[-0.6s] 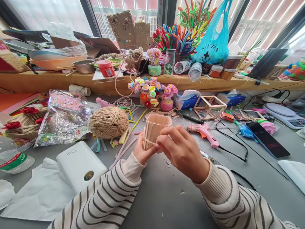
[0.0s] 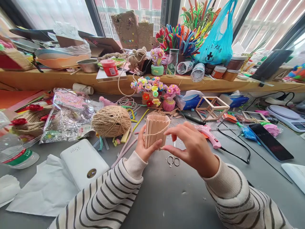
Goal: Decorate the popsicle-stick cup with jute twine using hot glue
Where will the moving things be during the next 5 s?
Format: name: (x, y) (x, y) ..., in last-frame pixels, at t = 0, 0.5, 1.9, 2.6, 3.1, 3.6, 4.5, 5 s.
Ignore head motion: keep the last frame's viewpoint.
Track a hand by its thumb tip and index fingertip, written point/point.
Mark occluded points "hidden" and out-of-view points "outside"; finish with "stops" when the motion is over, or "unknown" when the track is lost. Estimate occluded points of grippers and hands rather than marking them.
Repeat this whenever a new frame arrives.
popsicle-stick cup: (156, 132) (157, 132) (153, 132) (161, 138) stops
pink hot glue gun: (207, 134) (207, 134) hidden (203, 108) (198, 111) stops
short piece of jute twine: (157, 133) (155, 138) (155, 140) (162, 146) stops
left hand: (162, 140)/(148, 125) (163, 142)/(150, 127) (159, 140)/(148, 126) (164, 147)/(154, 133) stops
right hand: (161, 148)/(165, 138) (164, 139)/(162, 133) unknown

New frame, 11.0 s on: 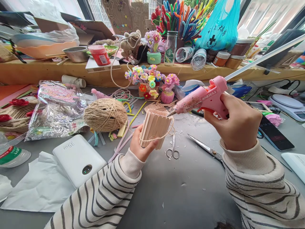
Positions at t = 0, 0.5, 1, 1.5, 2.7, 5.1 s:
popsicle-stick cup: hidden hidden (154, 128) (155, 128) (152, 129) (144, 127)
pink hot glue gun: (206, 98) (206, 98) (207, 97) (208, 97) (206, 97) (199, 121)
short piece of jute twine: hidden hidden (155, 138) (155, 138) (153, 139) (143, 129)
right hand: (205, 107)/(211, 104) (205, 106)/(211, 102) (207, 106)/(213, 102) (208, 106)/(213, 103) (208, 105)/(213, 98) (192, 118)/(196, 119)

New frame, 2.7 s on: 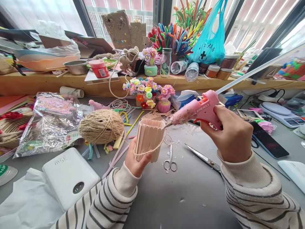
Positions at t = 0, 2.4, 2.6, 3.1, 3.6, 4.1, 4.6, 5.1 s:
popsicle-stick cup: (150, 140) (141, 139) (145, 139) (157, 140) (163, 146) stops
pink hot glue gun: (200, 109) (196, 131) (198, 132) stops
short piece of jute twine: (151, 151) (140, 141) (145, 143) (153, 153) (156, 159) (156, 146) (158, 157) (160, 152)
left hand: (153, 150)/(146, 130) (136, 145)/(139, 130) (145, 146)/(148, 131) (147, 145)/(143, 134) (140, 165)/(137, 174) (136, 157)/(137, 163) (141, 165)/(140, 175) (139, 150)/(141, 154)
right hand: (202, 117)/(206, 110) (189, 128)/(193, 128) (163, 150)/(164, 126) (157, 149)/(161, 127) (162, 157)/(170, 134) stops

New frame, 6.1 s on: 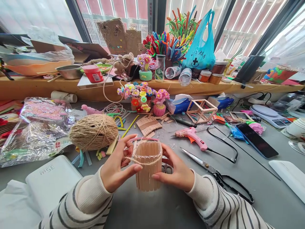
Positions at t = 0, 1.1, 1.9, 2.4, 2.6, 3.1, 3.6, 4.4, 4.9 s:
short piece of jute twine: (145, 164) (149, 179) (148, 178) (147, 179) (147, 179) (146, 176) (146, 178) (146, 176) (141, 171)
left hand: (141, 162)/(137, 136) (153, 174)/(140, 137) (152, 171)/(140, 138) (152, 170)/(141, 138) (151, 170)/(140, 138) (150, 169)/(141, 138) (151, 169)/(141, 139) (150, 168)/(141, 139) (136, 175)/(131, 135)
right hand: (152, 181)/(153, 145) (167, 166)/(158, 155) (164, 160)/(158, 156) (163, 160)/(159, 155) (163, 161)/(160, 156) stops

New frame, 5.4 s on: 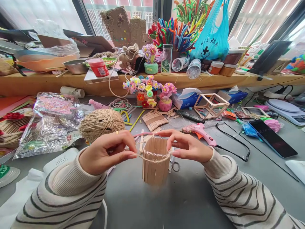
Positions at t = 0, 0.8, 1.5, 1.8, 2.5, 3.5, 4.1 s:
short piece of jute twine: (153, 161) (155, 154) (155, 154) (155, 154) (155, 154) (156, 156) (158, 156)
left hand: (137, 154)/(135, 157) (137, 145)/(133, 152) (141, 148)/(133, 153) (142, 148)/(133, 152) (143, 148)/(136, 151) (143, 144)/(152, 139) (150, 152)/(154, 140)

